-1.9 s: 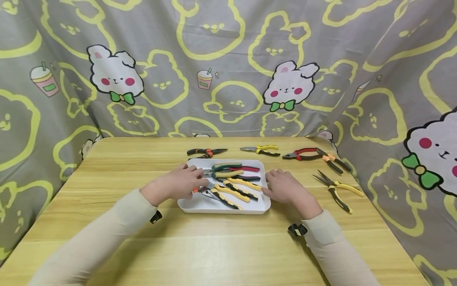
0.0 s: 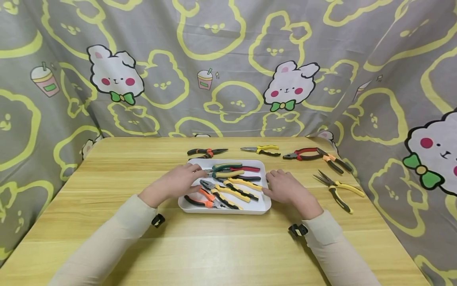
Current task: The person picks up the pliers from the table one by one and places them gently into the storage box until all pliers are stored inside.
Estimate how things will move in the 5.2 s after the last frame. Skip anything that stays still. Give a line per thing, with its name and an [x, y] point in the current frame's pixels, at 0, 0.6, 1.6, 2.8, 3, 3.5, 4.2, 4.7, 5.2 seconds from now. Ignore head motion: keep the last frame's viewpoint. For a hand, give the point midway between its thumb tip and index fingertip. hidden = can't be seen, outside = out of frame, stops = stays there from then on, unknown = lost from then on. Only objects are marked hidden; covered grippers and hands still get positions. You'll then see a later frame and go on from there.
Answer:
left hand: [204, 184] [204, 164] [205, 152] [208, 156] [205, 157] [203, 154] [204, 150] [202, 152] [204, 162]

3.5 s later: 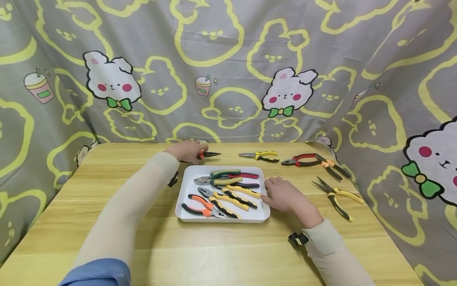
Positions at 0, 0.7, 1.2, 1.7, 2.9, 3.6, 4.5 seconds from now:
black and red-orange needle-nose pliers: [202, 155] [202, 152] [201, 155] [203, 167] [207, 198] [205, 201] [205, 201]
left hand: [201, 159] [202, 156] [200, 158] [202, 168] [209, 199] [207, 203] [202, 195]

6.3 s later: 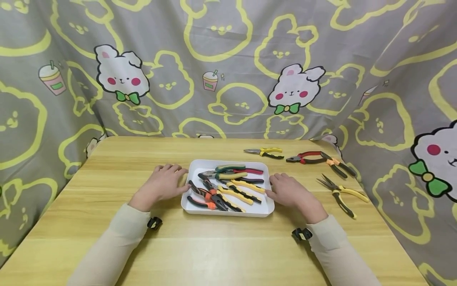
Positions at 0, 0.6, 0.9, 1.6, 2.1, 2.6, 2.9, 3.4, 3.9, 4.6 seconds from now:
right hand: [269, 189] [270, 188] [269, 188] [272, 184] [286, 183] [308, 176] [325, 181] [343, 190] [343, 195] [343, 198]

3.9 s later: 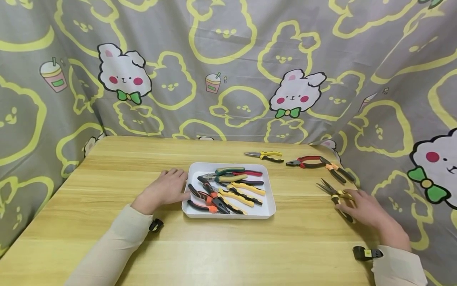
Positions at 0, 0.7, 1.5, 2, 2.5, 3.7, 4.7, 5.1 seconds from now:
yellow and black long-nose pliers with dark jaws: [339, 196] [340, 199] [339, 202] [339, 203] [335, 201] [299, 194] [259, 193] [246, 194]
right hand: [343, 199] [343, 202] [339, 203] [338, 205] [333, 203] [297, 196] [258, 194] [244, 195]

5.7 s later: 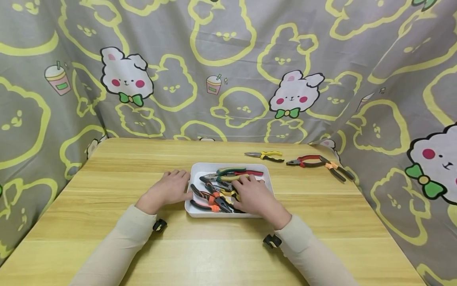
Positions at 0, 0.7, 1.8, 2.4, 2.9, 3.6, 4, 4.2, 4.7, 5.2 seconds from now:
right hand: [233, 193] [233, 190] [238, 196] [244, 189] [261, 179] [269, 167] [270, 162] [271, 161] [270, 157] [268, 156]

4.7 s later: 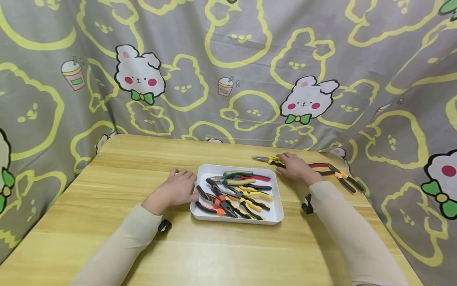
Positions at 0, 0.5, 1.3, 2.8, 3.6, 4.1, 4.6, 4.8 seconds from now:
small yellow needle-nose pliers with silver jaws: [273, 161] [273, 161] [274, 162] [270, 157] [259, 162] [247, 170] [237, 174] [233, 174]
right hand: [278, 162] [277, 161] [277, 165] [275, 158] [264, 161] [251, 171] [239, 177] [236, 177]

